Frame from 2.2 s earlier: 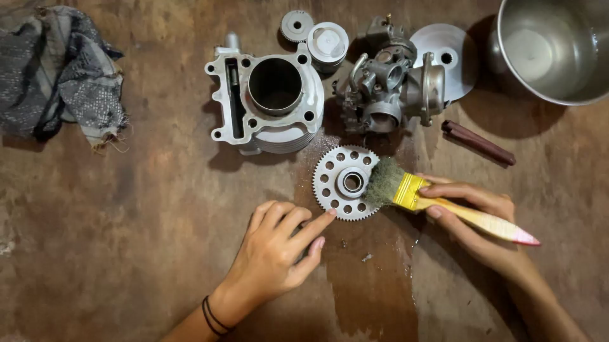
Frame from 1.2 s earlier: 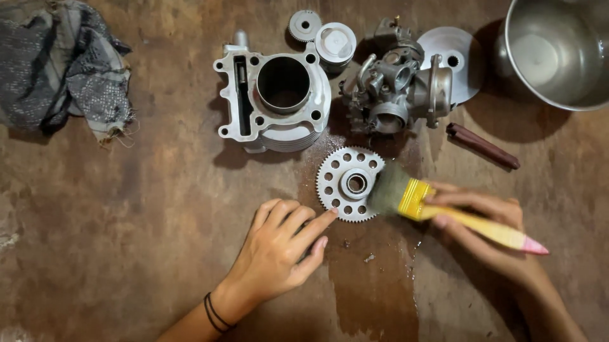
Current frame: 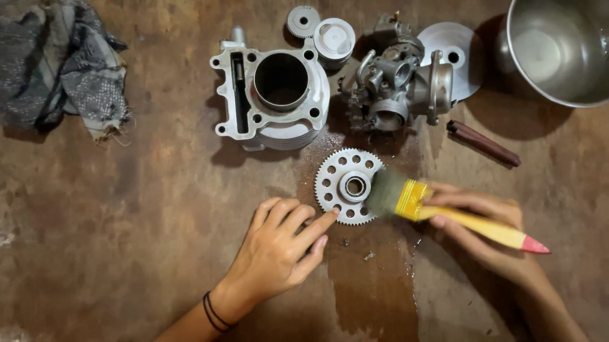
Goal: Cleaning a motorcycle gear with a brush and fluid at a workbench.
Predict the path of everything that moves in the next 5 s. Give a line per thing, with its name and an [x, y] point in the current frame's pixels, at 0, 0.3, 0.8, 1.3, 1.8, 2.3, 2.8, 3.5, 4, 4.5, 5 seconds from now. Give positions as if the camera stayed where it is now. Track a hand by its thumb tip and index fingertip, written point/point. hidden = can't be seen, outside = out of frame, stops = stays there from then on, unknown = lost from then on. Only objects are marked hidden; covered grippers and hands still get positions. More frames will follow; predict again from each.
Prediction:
large silver gear with holes: [353, 186] [354, 186] [353, 187] [355, 188] [354, 187] [356, 188] [355, 187] [357, 193] [356, 196] [356, 201] [356, 203]
yellow paintbrush with red tip: [452, 216] [450, 230] [450, 221] [450, 233] [454, 226] [459, 229] [454, 218] [454, 229] [459, 214] [458, 230] [462, 215]
right hand: [437, 218]/[430, 203] [433, 230]/[424, 218] [432, 223]/[424, 208] [433, 239]/[423, 225] [438, 234]/[430, 217] [441, 234]/[433, 220] [437, 223]/[430, 209] [438, 233]/[429, 221] [445, 218]/[437, 207] [443, 234]/[436, 223] [447, 216]/[440, 206]

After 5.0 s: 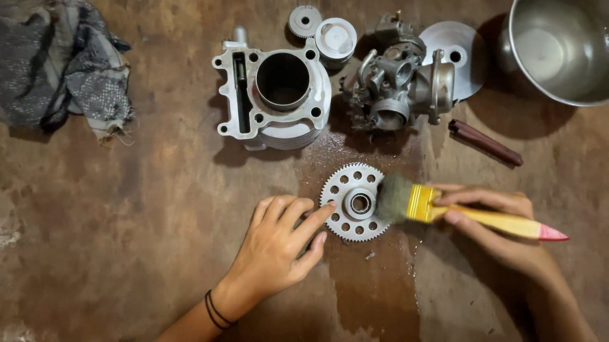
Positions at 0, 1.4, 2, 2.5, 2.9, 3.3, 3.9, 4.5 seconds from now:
yellow paintbrush with red tip: [464, 215] [463, 232] [465, 217] [463, 223] [460, 229] [464, 231] [465, 223] [470, 217]
right hand: [449, 215]/[442, 205] [446, 230]/[435, 224] [450, 210]/[440, 205] [446, 218]/[435, 213] [444, 226]/[436, 223] [445, 228]/[437, 223] [447, 214]/[439, 214] [454, 205]/[447, 206]

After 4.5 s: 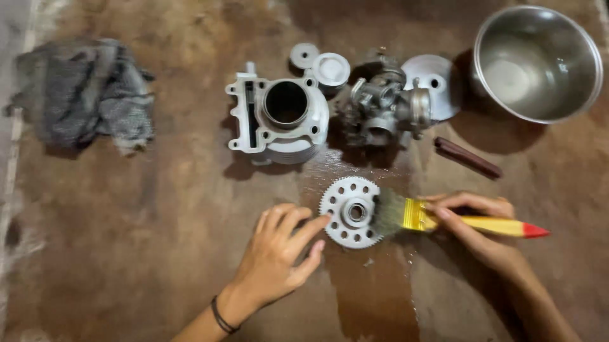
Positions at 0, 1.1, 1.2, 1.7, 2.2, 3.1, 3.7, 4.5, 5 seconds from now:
yellow paintbrush with red tip: [455, 221] [447, 230] [447, 228] [450, 220] [452, 237] [450, 231] [453, 226] [450, 239] [461, 221]
left hand: [320, 245]/[324, 219] [321, 246]/[332, 210] [326, 254]/[340, 217] [334, 252]/[342, 221] [332, 253]/[332, 236] [324, 239]/[329, 211] [322, 242]/[321, 200] stops
right hand: [439, 211]/[434, 212] [433, 227]/[425, 224] [433, 225]/[426, 224] [436, 217]/[427, 209] [438, 239]/[427, 227] [433, 229]/[421, 215] [438, 217]/[430, 206] [439, 239]/[425, 234] [449, 220]/[438, 211]

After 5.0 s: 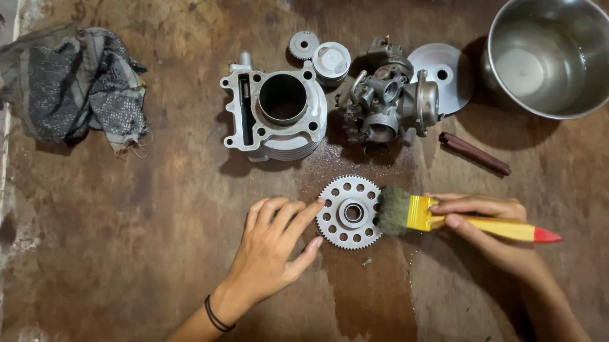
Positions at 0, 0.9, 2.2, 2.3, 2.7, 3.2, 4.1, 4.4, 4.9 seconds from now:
yellow paintbrush with red tip: [462, 221] [453, 229] [391, 217] [390, 220] [392, 219] [395, 208] [490, 206] [439, 221] [429, 214]
left hand: [317, 241]/[319, 201] [316, 240]/[320, 203] [322, 244]/[331, 204] [322, 244]/[331, 203] [321, 244]/[330, 202] [323, 244]/[331, 204] [321, 243]/[329, 203] [322, 245]/[328, 221] [335, 250]/[323, 193]
right hand: [450, 220]/[439, 210] [436, 225]/[425, 216] [387, 236]/[370, 212] [374, 236]/[366, 212] [380, 232]/[375, 223] [390, 223]/[388, 208] [491, 198]/[478, 200] [427, 232]/[426, 218] [410, 208]/[411, 190]

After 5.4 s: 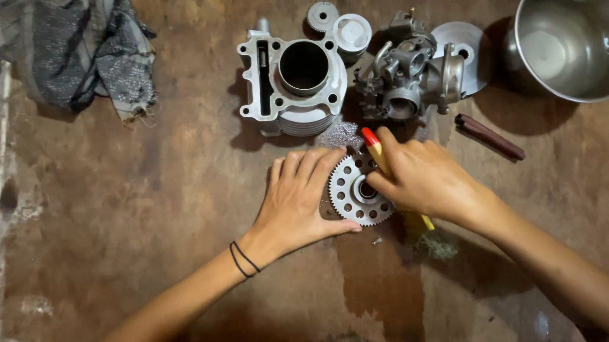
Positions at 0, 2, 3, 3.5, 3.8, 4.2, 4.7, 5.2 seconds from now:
large silver gear with holes: [364, 189] [372, 189] [371, 190] [373, 194] [391, 192] [382, 198] stops
yellow paintbrush with red tip: [404, 190] [578, 38] outside outside outside [417, 197] [403, 211] [406, 216]
left hand: [358, 231]/[340, 149] [331, 202]/[369, 183] [360, 245]/[380, 225] [360, 234]/[377, 215] [369, 206]/[386, 172] [361, 175]/[376, 145] [368, 169]/[387, 159] [373, 172]/[387, 159]
right hand: [372, 172]/[388, 145] [569, 43]/[564, 37] outside/[604, 22] outside [602, 113]/outside [426, 224]/[417, 195] [410, 227]/[389, 205] [415, 225]/[398, 207]

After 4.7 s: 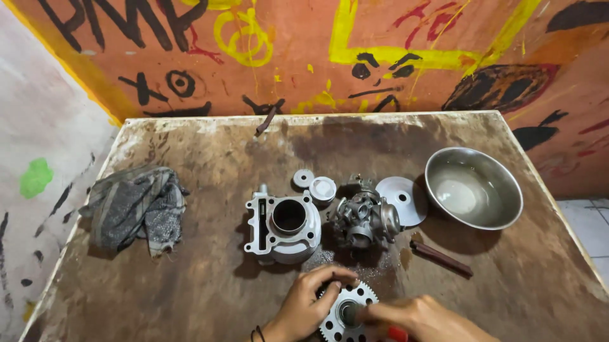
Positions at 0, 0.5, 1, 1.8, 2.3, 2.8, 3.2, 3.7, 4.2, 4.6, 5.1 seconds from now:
yellow paintbrush with red tip: [373, 321] [384, 329] [392, 328] [392, 333] outside [396, 320] outside [396, 329] [400, 329] [399, 331] [400, 311]
left hand: [339, 284]/[352, 275] [343, 287]/[353, 275] [346, 341]/[347, 282] outside/[344, 273] stops
right hand: [381, 336]/[362, 316] [393, 338]/[375, 320] outside/[387, 314] [398, 340]/[385, 327] outside/[378, 322] outside/[385, 321] outside/[381, 337] outside/[384, 321] outside/[383, 325] outside/[384, 329] [394, 325]/[384, 308]

